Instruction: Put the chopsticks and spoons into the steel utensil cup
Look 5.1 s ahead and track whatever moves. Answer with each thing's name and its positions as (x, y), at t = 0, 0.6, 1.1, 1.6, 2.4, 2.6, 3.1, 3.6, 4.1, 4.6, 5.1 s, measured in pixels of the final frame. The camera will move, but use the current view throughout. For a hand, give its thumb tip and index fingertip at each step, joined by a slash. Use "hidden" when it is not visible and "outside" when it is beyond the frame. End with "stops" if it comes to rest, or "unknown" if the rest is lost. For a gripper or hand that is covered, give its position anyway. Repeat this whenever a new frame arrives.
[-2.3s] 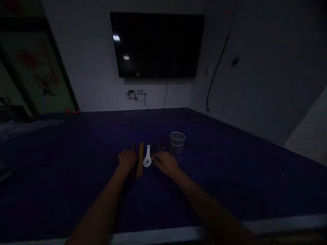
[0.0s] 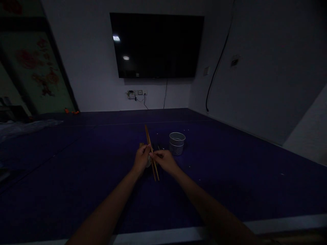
pair of wooden chopsticks: (152, 153) (154, 149) (152, 149) (162, 156) (199, 111) (188, 117) (184, 125) (184, 127) (185, 127) (185, 127) (187, 124)
left hand: (151, 145)/(152, 152) (154, 146)/(156, 145) (153, 145)/(156, 147) (164, 155)/(165, 158) (132, 145)/(133, 149) (131, 145)/(131, 149) (135, 146)/(134, 151) (135, 148)/(134, 153) (135, 148)/(134, 152) (137, 148)/(136, 153) (140, 151)/(138, 153)
right hand: (150, 153)/(151, 161) (151, 153)/(152, 159) (154, 148)/(155, 155) (161, 141)/(158, 148) (199, 107)/(194, 113) (188, 111)/(185, 118) (182, 121)/(180, 126) (180, 124)/(180, 129) (181, 125)/(183, 131) (181, 125)/(183, 130) (195, 100)/(193, 103)

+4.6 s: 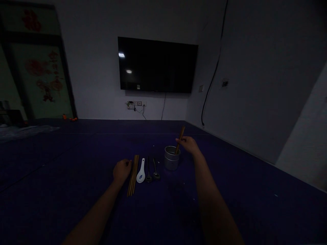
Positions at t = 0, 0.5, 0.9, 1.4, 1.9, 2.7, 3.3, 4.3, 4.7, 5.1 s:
pair of wooden chopsticks: (132, 175) (132, 175) (132, 175) (130, 176) (131, 175) (128, 171) (137, 165) (163, 148) stops
left hand: (131, 161)/(130, 166) (134, 163)/(132, 166) (135, 166)/(134, 168) (135, 167)/(133, 169) (133, 168)/(129, 169) (130, 163)/(129, 164) (142, 159)/(141, 160) (139, 162)/(139, 162) (137, 162)/(137, 163) (134, 163)/(135, 163)
right hand: (176, 139)/(178, 144) (188, 118)/(187, 120) (150, 143)/(149, 144) (153, 151)/(150, 147) (149, 152)/(147, 149) (139, 161)/(138, 164) (138, 145)/(139, 154) (160, 140)/(163, 145) (160, 142)/(163, 147) (160, 143)/(163, 147)

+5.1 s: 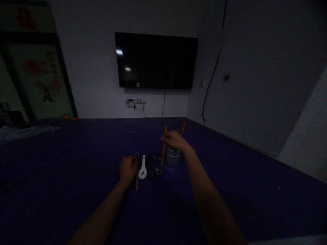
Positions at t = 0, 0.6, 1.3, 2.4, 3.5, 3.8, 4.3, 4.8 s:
pair of wooden chopsticks: (164, 145) (166, 140) (188, 130) (183, 136) stops
right hand: (161, 140)/(164, 143) (165, 127)/(168, 134) (191, 117)/(191, 124) (182, 128)/(184, 133) (178, 135)/(183, 141) (175, 140)/(179, 143) (175, 141)/(178, 144) (175, 145)/(177, 146)

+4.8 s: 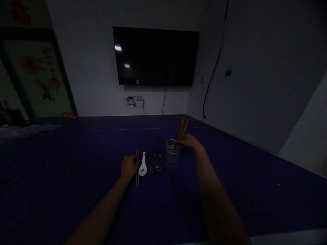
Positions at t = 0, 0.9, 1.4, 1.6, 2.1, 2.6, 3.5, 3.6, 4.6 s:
pair of wooden chopsticks: (137, 169) (137, 169) (137, 169) (137, 169) (136, 169) (136, 169) (132, 170) (132, 170) (142, 160)
left hand: (138, 160)/(139, 159) (138, 160)/(138, 159) (140, 161)/(139, 160) (139, 161)/(139, 159) (139, 160)/(137, 160) (140, 162)/(134, 164) (136, 163)/(133, 164) (136, 163)/(133, 164) (144, 150)/(145, 155)
right hand: (175, 142)/(177, 143) (174, 146)/(176, 147) (173, 147)/(174, 147) (173, 147)/(174, 147) (181, 135)/(187, 141) (155, 140)/(157, 143) (148, 158)/(146, 160) (148, 158)/(146, 160) (139, 145)/(145, 154)

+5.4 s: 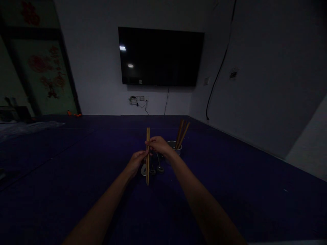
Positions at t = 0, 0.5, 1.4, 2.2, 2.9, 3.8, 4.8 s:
pair of wooden chopsticks: (148, 156) (149, 151) (187, 129) (185, 136) stops
left hand: (149, 150)/(151, 155) (146, 148)/(149, 155) (133, 147)/(135, 155) (134, 147)/(136, 155) (134, 148)/(136, 155) (137, 149)/(138, 156) (146, 163)/(144, 166)
right hand: (145, 143)/(148, 147) (144, 138)/(149, 144) (186, 125)/(187, 129) (183, 137)/(185, 140) (181, 139)/(184, 144) (177, 140)/(182, 146) (149, 155)/(148, 159)

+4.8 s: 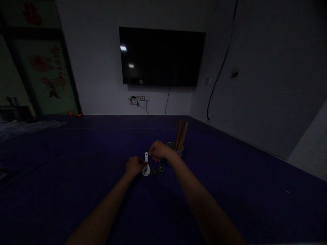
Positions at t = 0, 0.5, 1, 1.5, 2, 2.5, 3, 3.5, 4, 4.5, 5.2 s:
white ceramic soup spoon: (146, 166) (146, 165) (148, 163) (152, 147) (175, 136) (175, 145) stops
left hand: (147, 163)/(144, 166) (146, 160)/(145, 163) (148, 157)/(146, 162) (145, 149)/(145, 158) (145, 151)/(144, 159) stops
right hand: (149, 155)/(149, 159) (149, 158)/(152, 164) (148, 153)/(149, 158) (154, 136)/(154, 140) (178, 129)/(177, 131) (177, 142)/(177, 145) (179, 147)/(177, 148) (177, 147)/(177, 147) (179, 145)/(178, 143) (172, 138)/(171, 138) (152, 156)/(150, 155)

